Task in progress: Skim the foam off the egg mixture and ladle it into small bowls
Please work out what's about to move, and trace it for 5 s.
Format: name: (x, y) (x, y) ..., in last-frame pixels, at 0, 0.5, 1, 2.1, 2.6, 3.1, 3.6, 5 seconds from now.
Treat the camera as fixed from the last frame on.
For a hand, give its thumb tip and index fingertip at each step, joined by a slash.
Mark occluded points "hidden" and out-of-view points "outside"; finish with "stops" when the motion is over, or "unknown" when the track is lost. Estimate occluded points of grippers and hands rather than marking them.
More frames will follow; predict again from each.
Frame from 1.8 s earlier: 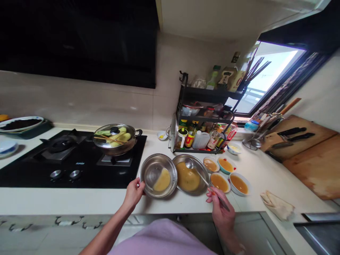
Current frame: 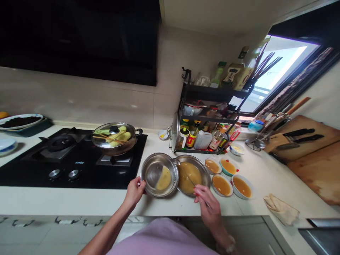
long-handled steel ladle: (190, 181) (175, 186) (181, 182) (204, 181) (186, 182) (182, 182) (189, 181) (182, 186)
right hand: (199, 196)/(193, 190) (186, 201)/(176, 198) (191, 189)/(188, 185) (212, 193)/(208, 188) (195, 194)/(189, 188) (193, 185)/(192, 184) (202, 184)/(201, 183) (194, 187)/(193, 186)

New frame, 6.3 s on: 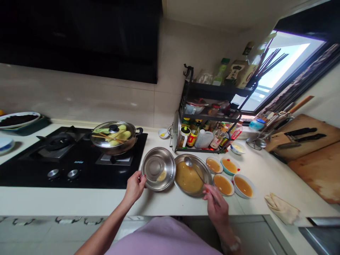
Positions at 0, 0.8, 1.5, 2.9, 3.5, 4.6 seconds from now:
long-handled steel ladle: (201, 178) (181, 184) (208, 183) (208, 181) (208, 183) (247, 214)
shallow stainless steel bowl: (158, 169) (158, 169) (152, 171) (152, 168) stops
left hand: (147, 176)/(147, 179) (147, 177)/(147, 179) (142, 179)/(140, 181) (165, 187)/(163, 195) (172, 187)/(168, 194) (179, 190)/(179, 194)
right hand: (208, 193)/(203, 186) (193, 185)/(192, 185) (217, 188)/(216, 186) (218, 194)/(213, 189) (222, 193)/(219, 189) (261, 224)/(255, 216)

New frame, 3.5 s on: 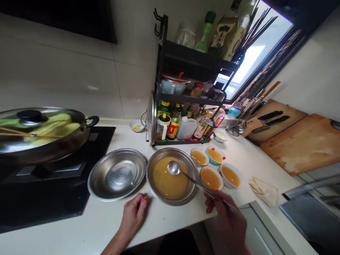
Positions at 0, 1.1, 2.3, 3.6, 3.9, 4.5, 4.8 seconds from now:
long-handled steel ladle: (197, 183) (246, 215) (251, 204) (239, 208) (250, 208) (246, 206) (249, 205)
left hand: (147, 197)/(142, 209) (156, 201)/(157, 205) (159, 204)/(158, 210) (158, 201)/(157, 206) stops
right hand: (216, 197)/(211, 191) (265, 228)/(254, 215) (274, 209)/(266, 202) (252, 219)/(242, 207) (267, 220)/(257, 207) (269, 215)/(258, 205) (275, 213)/(266, 205)

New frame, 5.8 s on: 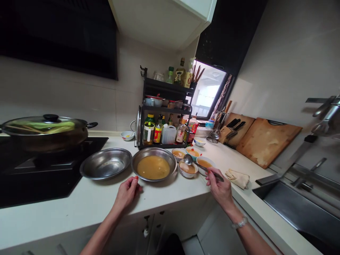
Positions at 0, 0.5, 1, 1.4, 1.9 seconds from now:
long-handled steel ladle: (203, 168) (207, 171) (207, 168) (192, 160) (200, 164)
right hand: (209, 173)/(206, 169) (217, 169)/(216, 171) (219, 164)/(219, 165) (202, 158)/(201, 159) (207, 170)/(205, 166)

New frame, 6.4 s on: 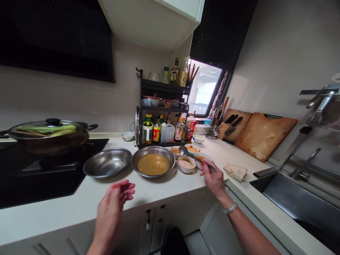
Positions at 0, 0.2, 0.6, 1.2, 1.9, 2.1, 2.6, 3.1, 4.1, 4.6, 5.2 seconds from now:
long-handled steel ladle: (196, 159) (200, 165) (204, 166) (205, 163) (184, 157) (195, 158) (201, 167) (205, 165) (193, 158) (202, 167) (205, 163)
right hand: (203, 165)/(200, 162) (206, 168)/(204, 166) (214, 162)/(214, 164) (216, 159)/(216, 161) (192, 163)/(189, 160) (202, 164)/(199, 161) (208, 167)/(208, 167) (215, 160)/(216, 162) (200, 165)/(197, 162) (210, 163)/(210, 165) (214, 158)/(215, 160)

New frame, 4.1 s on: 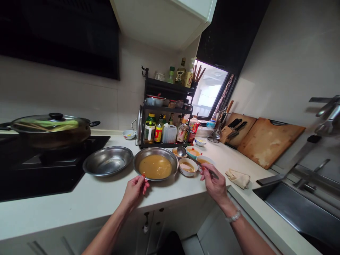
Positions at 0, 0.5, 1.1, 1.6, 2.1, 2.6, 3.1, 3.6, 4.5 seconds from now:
long-handled steel ladle: (195, 161) (205, 171) (207, 167) (189, 160) (202, 169) (205, 169) (206, 165) (189, 161) (206, 170)
right hand: (203, 170)/(200, 166) (214, 168)/(212, 169) (218, 163)/(218, 165) (198, 164)/(195, 162) (207, 172)/(204, 170) (215, 166)/(215, 168) (216, 161)/(217, 164) (198, 166)/(195, 163) (215, 167)/(215, 169)

